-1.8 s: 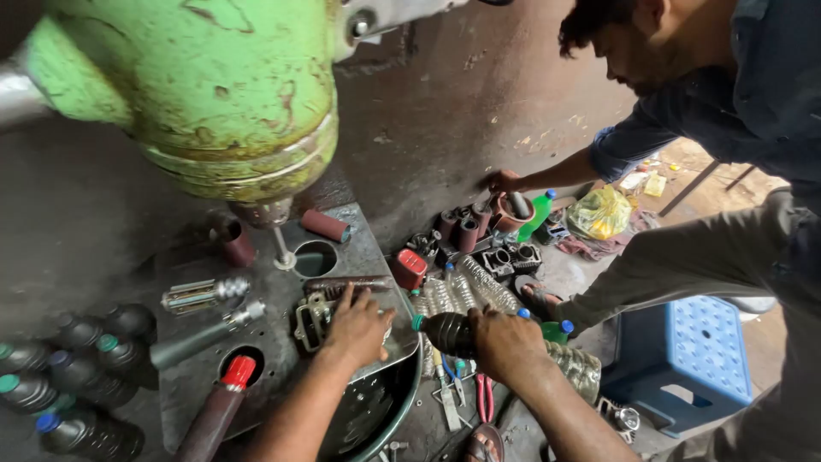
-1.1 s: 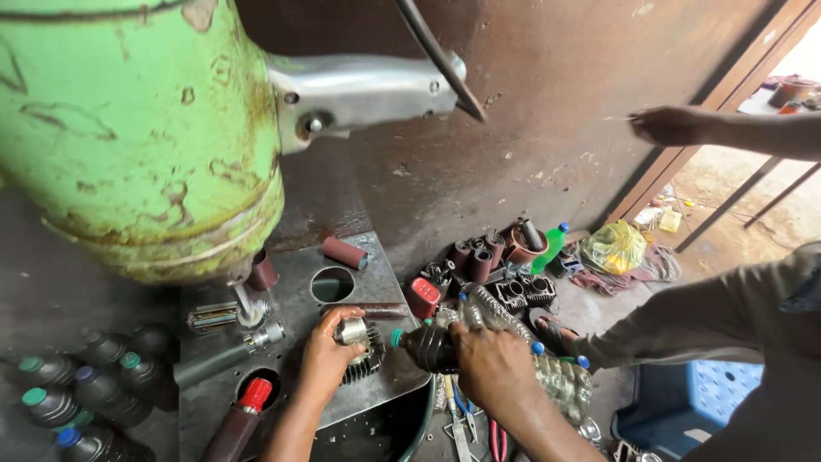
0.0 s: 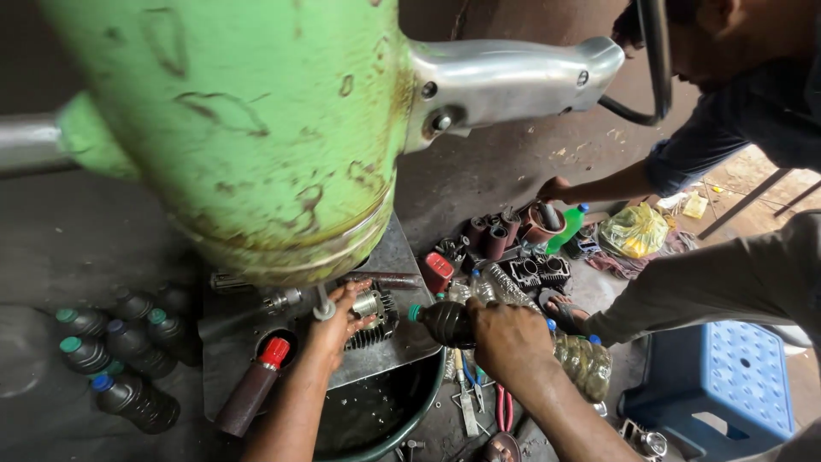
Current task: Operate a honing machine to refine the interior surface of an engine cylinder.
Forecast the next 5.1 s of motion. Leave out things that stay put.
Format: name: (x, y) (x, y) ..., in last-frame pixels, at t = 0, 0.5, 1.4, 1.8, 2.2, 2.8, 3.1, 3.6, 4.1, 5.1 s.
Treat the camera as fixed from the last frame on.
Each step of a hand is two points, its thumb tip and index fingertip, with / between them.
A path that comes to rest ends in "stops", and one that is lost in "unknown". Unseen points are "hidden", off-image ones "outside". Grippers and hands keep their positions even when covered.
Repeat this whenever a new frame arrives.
oil bottle with teal cap: (516, 341) (512, 355) (472, 269) (456, 253) (471, 282) (391, 239) (393, 224) hidden hidden (387, 223)
small metal piston: (364, 304) (365, 315) (375, 283) hidden hidden hidden hidden hidden hidden hidden
left hand: (351, 285)/(367, 286) (386, 322)/(375, 324) (384, 292)/(381, 258) (385, 308)/(373, 267) (382, 307)/(378, 265) (381, 300)/(389, 274) (389, 322)/(388, 281) (379, 319)/(362, 294) (374, 253)/(379, 250) (328, 308)/(321, 309)
right hand: (493, 334)/(481, 309) (487, 341)/(483, 331) (464, 278)/(498, 241) (461, 249)/(486, 213) (478, 241)/(486, 226) (401, 229)/(410, 207) (406, 239)/(427, 206) (392, 313)/(397, 289) (388, 309)/(397, 295) (433, 293)/(439, 283)

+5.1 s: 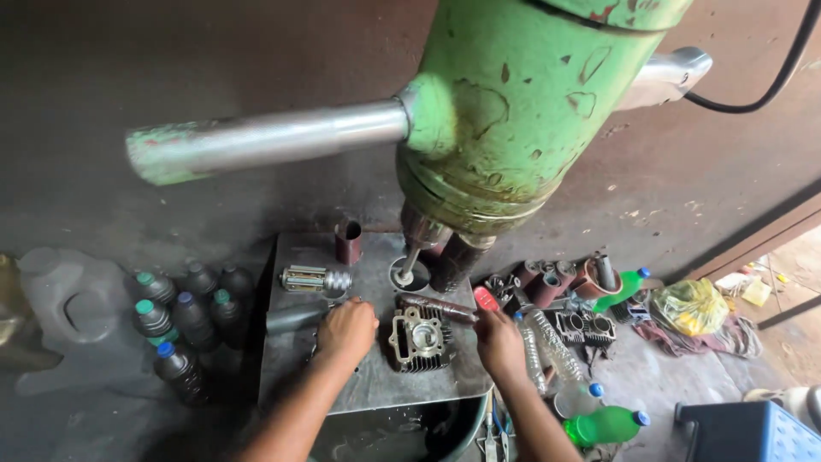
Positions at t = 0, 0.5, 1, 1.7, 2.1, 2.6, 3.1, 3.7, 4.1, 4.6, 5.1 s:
thin dark brown abrasive rod: (439, 308) (494, 345) (446, 428) hidden hidden hidden hidden hidden (516, 335) (435, 312) (452, 314)
abrasive honing tool with red top: (313, 381) (313, 381) (313, 381) (313, 381) (313, 381) (313, 381) (313, 381) (313, 381) (324, 367) (312, 386) (412, 401)
left hand: (375, 323)/(368, 323) (411, 353)/(411, 338) (415, 354)/(417, 340) (416, 360)/(412, 340) (420, 352)/(415, 343) (428, 350)/(420, 340) (438, 321)/(437, 301) (375, 371)/(380, 354) (354, 368)/(333, 333) (327, 393)/(312, 375) (414, 442)/(387, 363)
right hand: (479, 328)/(485, 319) (486, 376)/(490, 363) (464, 410)/(479, 407) (425, 388)/(415, 382) (418, 376)/(404, 368) (427, 366)/(407, 356) (431, 400)/(416, 391) (470, 389)/(484, 384) (547, 351)/(555, 345) (467, 327)/(472, 323) (407, 410)/(402, 379)

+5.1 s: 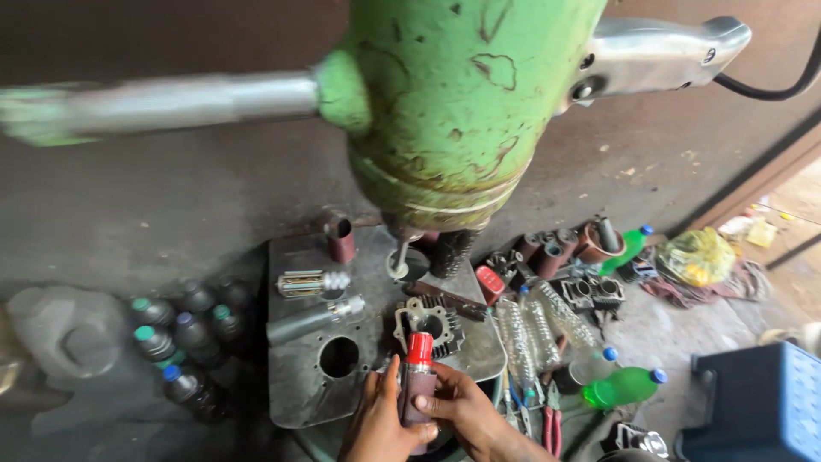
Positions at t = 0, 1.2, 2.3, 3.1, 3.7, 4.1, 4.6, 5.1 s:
abrasive honing tool with red top: (418, 388) (430, 396) (423, 334) hidden hidden (426, 326) (424, 321) hidden
left hand: (430, 426)/(393, 352) (439, 432)/(447, 411) (445, 362)/(430, 333) (435, 329)/(424, 291) (439, 341)/(431, 301) (438, 350)/(426, 302) (442, 339)/(426, 303) (439, 334)/(416, 293)
right hand: (419, 396)/(410, 366) (416, 367)/(408, 347) (437, 355)/(431, 313) (471, 294)/(481, 260) (431, 307)/(412, 281) (429, 324)/(422, 297) (432, 322)/(421, 299) (434, 324)/(429, 301)

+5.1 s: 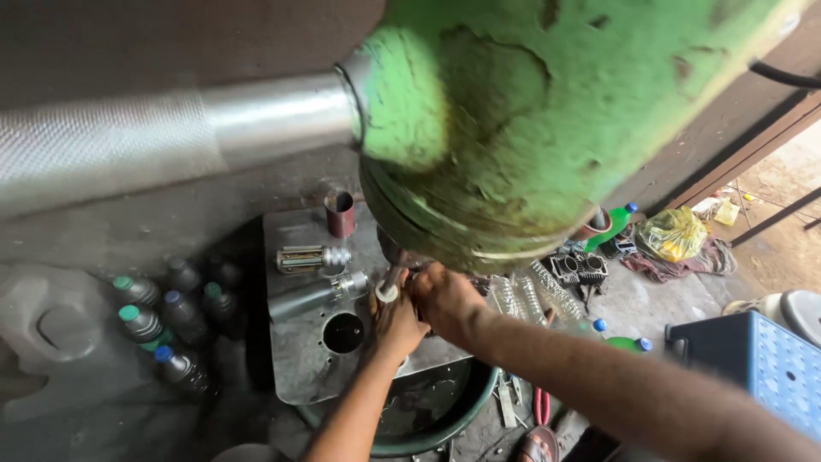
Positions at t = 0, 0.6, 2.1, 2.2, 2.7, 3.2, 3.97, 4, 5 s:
green two-handled honing machine: (539, 122) (539, 122) (514, 77) (512, 88) (543, 110) (520, 125) (573, 133) (573, 135) (548, 149)
abrasive honing tool with red top: hidden hidden (437, 320) (437, 320) hidden hidden (447, 301) stops
left hand: (437, 319)/(417, 276) (404, 304)/(400, 283) (462, 245)/(444, 196) (464, 264)/(450, 200) (487, 223)/(454, 186) (459, 232)/(438, 206) (393, 160)/(378, 127) (394, 159)/(379, 127) (382, 180)/(362, 148)
right hand: (435, 309)/(430, 285) (442, 295)/(440, 289) (561, 179)/(615, 55) (568, 205)/(635, 113) (584, 206)/(646, 130) (584, 198)/(639, 124) (622, 151)/(629, 107) (625, 145)/(629, 107) (601, 156)/(612, 135)

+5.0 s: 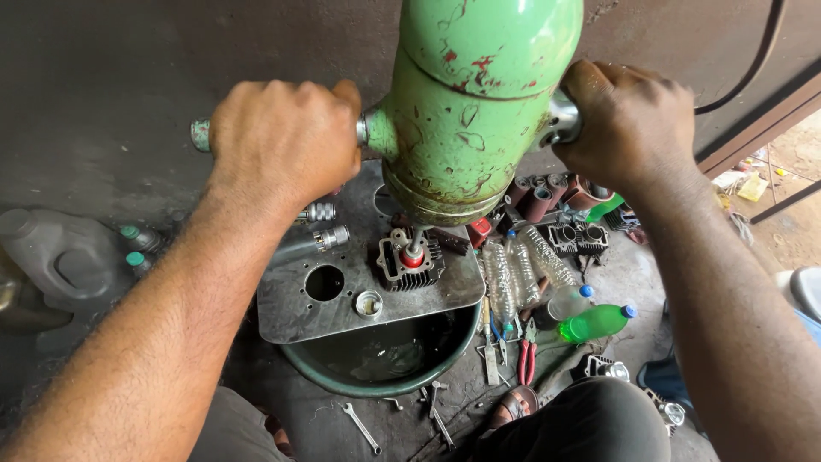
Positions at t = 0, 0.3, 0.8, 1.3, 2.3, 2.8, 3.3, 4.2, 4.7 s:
green two-handled honing machine: (472, 103) (463, 116) (473, 95) (491, 91) (482, 103) (481, 97) (472, 131) (496, 96) (463, 98)
left hand: (344, 140)/(324, 111) (333, 144)/(321, 131) (336, 136)/(309, 129) (325, 106)/(309, 90) (338, 142)/(314, 129) (332, 126)/(306, 89) (337, 145)/(327, 160) (308, 75)/(310, 82) (296, 88)/(300, 64)
right hand: (563, 114)/(571, 92) (554, 126)/(553, 96) (566, 114)/(561, 80) (585, 76)/(620, 50) (571, 114)/(574, 89) (584, 96)/(599, 71) (568, 147)/(569, 136) (472, 193)/(470, 168) (488, 244)/(472, 222)

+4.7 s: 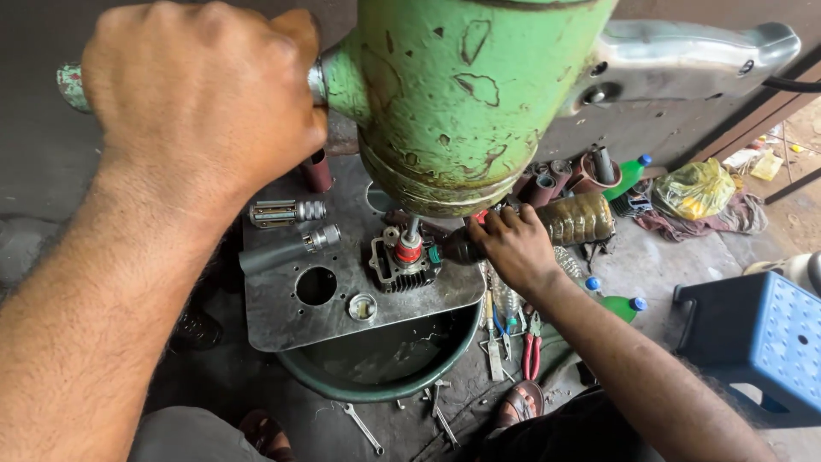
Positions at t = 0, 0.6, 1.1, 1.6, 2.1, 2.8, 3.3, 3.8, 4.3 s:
green two-handled honing machine: (462, 90) (448, 96) (450, 94) (462, 94) (494, 90) (535, 45) (471, 60) (507, 42) (453, 72)
oil bottle with teal cap: (529, 231) (550, 242) (564, 246) (529, 179) hidden hidden hidden hidden hidden
abrasive honing tool with red top: (407, 250) (407, 250) (407, 250) (407, 250) (407, 250) hidden hidden hidden (362, 291)
left hand: (274, 84)/(276, 58) (253, 77)/(261, 65) (267, 76)/(264, 69) (303, 83)/(283, 61) (277, 70)/(287, 87) (346, 71)/(337, 101) (401, 65)/(379, 112) (383, 93)/(371, 115) (300, 137)/(276, 117)
right hand: (492, 242)/(475, 218) (515, 245)/(500, 221) (533, 249)/(517, 223) (512, 195)/(528, 154) (486, 179)/(483, 170) (422, 286)/(408, 261) (345, 266)/(331, 246) (349, 263)/(336, 242) (533, 187)/(563, 66)

